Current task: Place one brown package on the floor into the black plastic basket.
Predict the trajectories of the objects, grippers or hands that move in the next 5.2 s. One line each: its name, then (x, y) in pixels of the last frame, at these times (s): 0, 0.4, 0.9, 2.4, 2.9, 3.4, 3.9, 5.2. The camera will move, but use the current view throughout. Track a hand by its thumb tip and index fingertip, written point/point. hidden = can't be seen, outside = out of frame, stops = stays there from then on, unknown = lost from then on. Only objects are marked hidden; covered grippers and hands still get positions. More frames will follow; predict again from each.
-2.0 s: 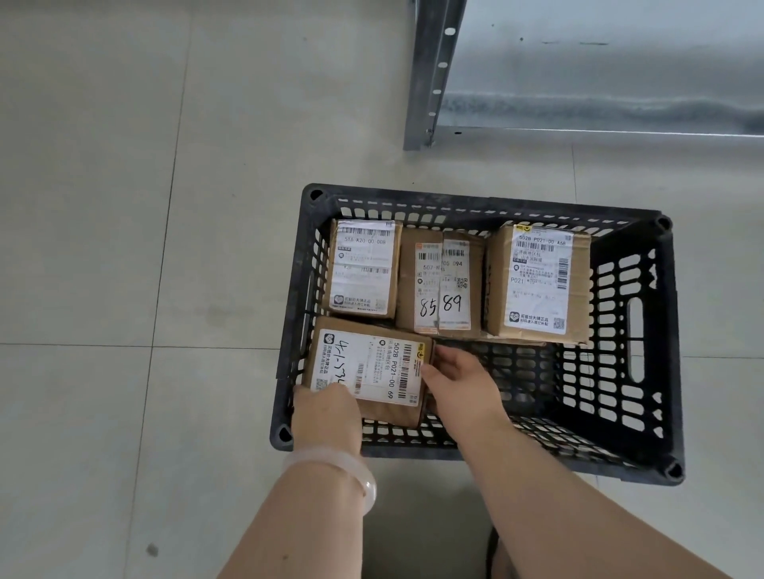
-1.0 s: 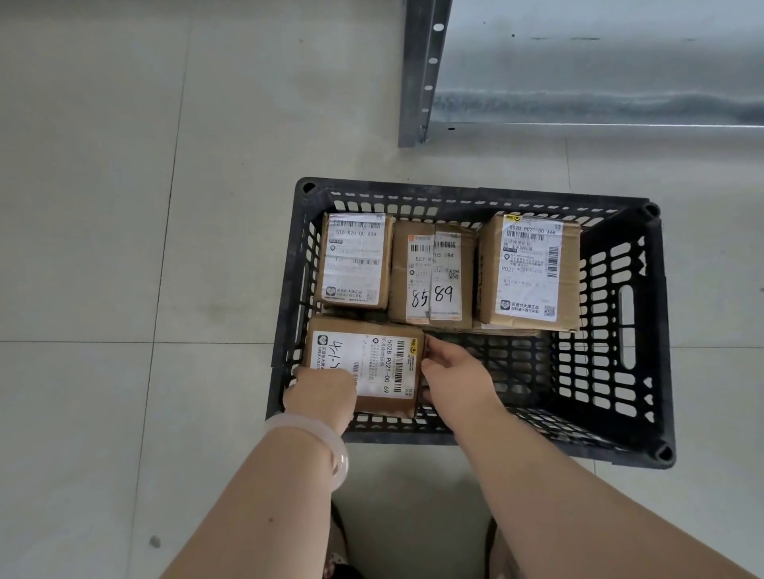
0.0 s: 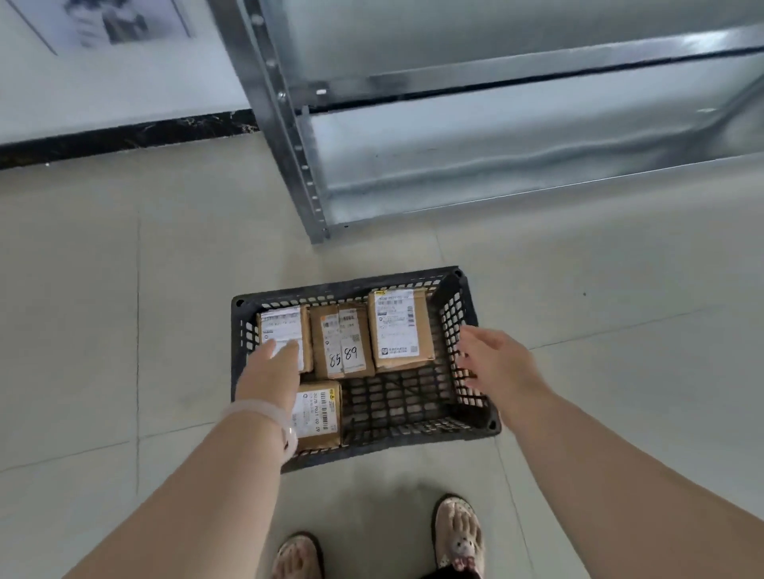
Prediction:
left hand: (294, 340)/(282, 336) (688, 232)/(680, 255) unknown
right hand: (460, 332)/(455, 328) outside unknown

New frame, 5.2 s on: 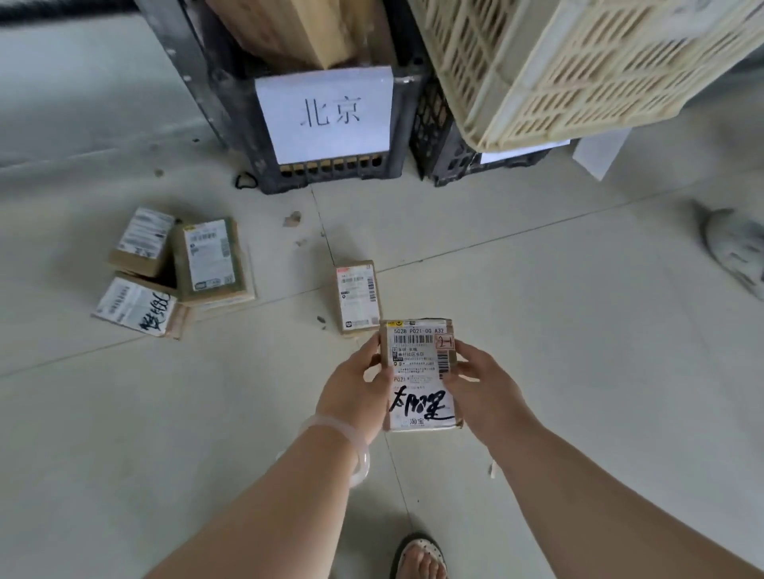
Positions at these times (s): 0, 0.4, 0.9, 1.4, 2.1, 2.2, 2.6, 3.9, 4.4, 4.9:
brown package with black signature: (420, 374) (46, 350) hidden hidden hidden hidden hidden hidden hidden outside

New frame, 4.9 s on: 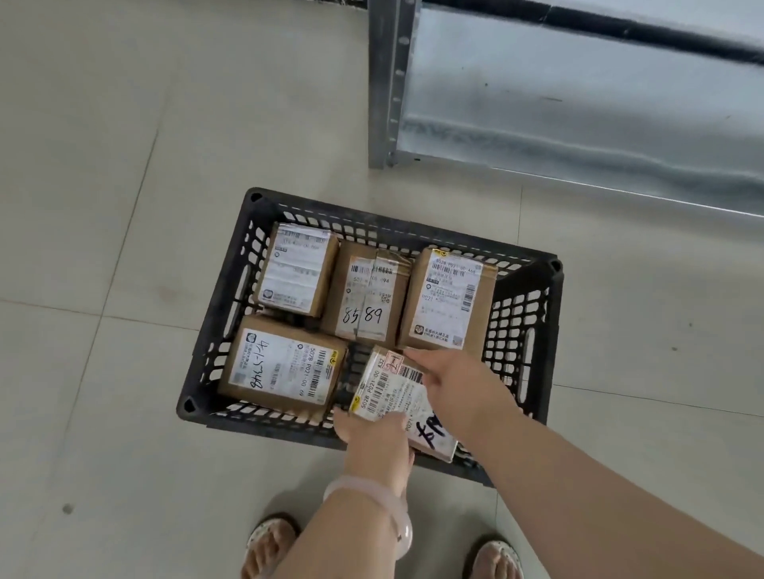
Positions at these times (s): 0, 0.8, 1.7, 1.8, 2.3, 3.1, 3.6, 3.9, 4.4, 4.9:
brown package with black signature: (406, 402) (395, 396) (379, 382) (378, 382) (376, 379) hidden hidden hidden hidden hidden
left hand: (399, 415)/(366, 402) (359, 421)/(353, 413) (366, 424)/(359, 421) (368, 425)/(365, 418) (364, 425)/(357, 420) outside/(760, 459) unknown
right hand: (432, 371)/(400, 347) (420, 383)/(431, 362) (402, 377)/(411, 366) (402, 374)/(412, 366) (409, 387)/(409, 369) outside unknown

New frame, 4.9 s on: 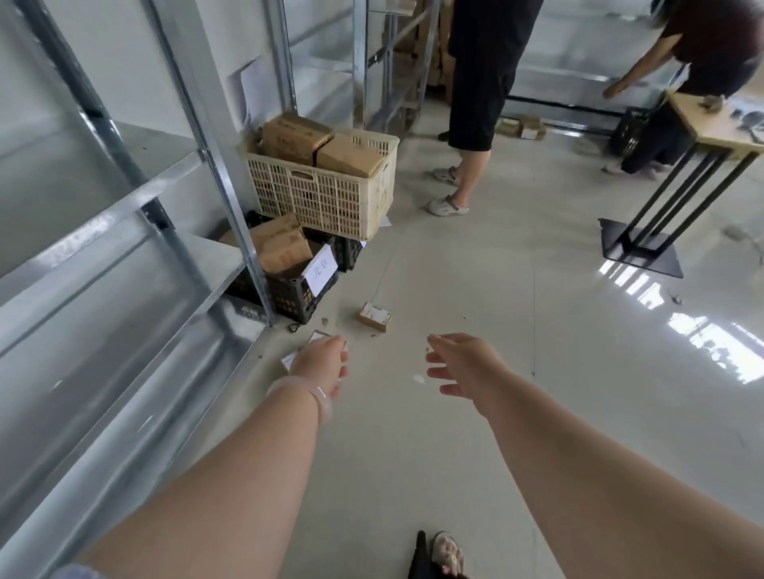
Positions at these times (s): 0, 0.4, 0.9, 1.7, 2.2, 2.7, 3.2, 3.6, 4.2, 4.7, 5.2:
brown package marked 5686: (321, 383) (321, 383) (321, 383) (321, 383) (322, 390) (297, 378) (255, 344) (213, 357) outside outside hidden
left hand: (341, 341)/(349, 347) (355, 282)/(362, 284) (292, 275)/(295, 279) (294, 368)/(292, 371) (324, 392)/(317, 395) (290, 384)/(278, 382) (245, 347)/(226, 350) (209, 359)/(178, 368) outside unknown
right hand: (430, 338)/(424, 343) (431, 256)/(428, 261) (350, 239)/(351, 249) (318, 346)/(315, 345) (320, 376)/(315, 377) (294, 363)/(288, 364) (251, 320)/(244, 318) (211, 317)/(189, 316) outside unknown

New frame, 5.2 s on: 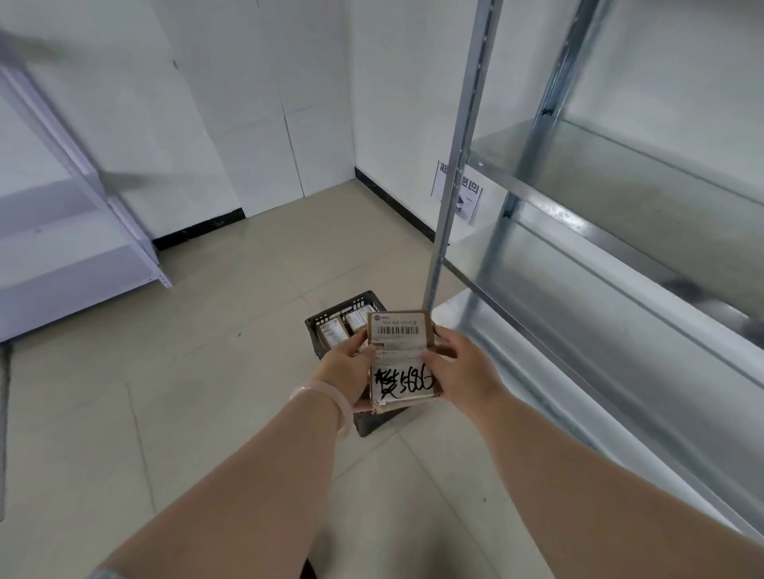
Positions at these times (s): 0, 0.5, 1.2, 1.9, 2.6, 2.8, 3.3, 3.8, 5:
brown package marked 5686: (401, 359) (376, 293) (371, 327) (351, 379) (349, 391) (349, 393) (351, 391) (351, 391) hidden
left hand: (371, 347)/(375, 329) (346, 262)/(356, 254) (355, 292)/(365, 288) (342, 356)/(336, 340) (339, 356)/(336, 360) (338, 358)/(336, 359) (339, 350)/(342, 351) (391, 341)/(390, 347) outside
right hand: (421, 351)/(427, 328) (380, 279)/(395, 267) (378, 299)/(389, 294) (364, 358)/(373, 357) (362, 375)/(369, 374) (362, 379)/(367, 375) (366, 371)/(372, 375) (398, 360)/(394, 360) outside

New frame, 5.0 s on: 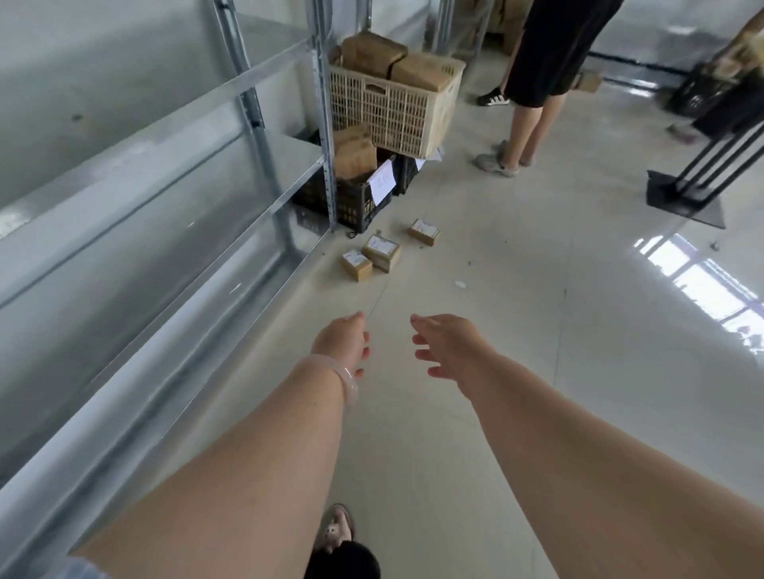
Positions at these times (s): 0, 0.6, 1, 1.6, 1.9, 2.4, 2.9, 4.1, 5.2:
brown package with red-cornered label: (424, 232) (424, 232) (424, 232) (424, 232) (424, 232) (424, 232) (424, 232) (439, 105) (539, 152)
left hand: (362, 315)/(371, 327) (474, 140)/(478, 149) (513, 87)/(522, 87) (465, 76)/(465, 80) (441, 97)/(439, 106) (423, 193)/(417, 196) (422, 229)/(415, 228) (437, 107)/(428, 97) (583, 149)/(563, 148)
right hand: (411, 316)/(411, 332) (517, 136)/(512, 147) (556, 75)/(552, 87) (492, 71)/(490, 78) (466, 95)/(466, 99) (443, 176)/(440, 179) (429, 224)/(422, 221) (443, 89)/(435, 83) (538, 101)/(526, 109)

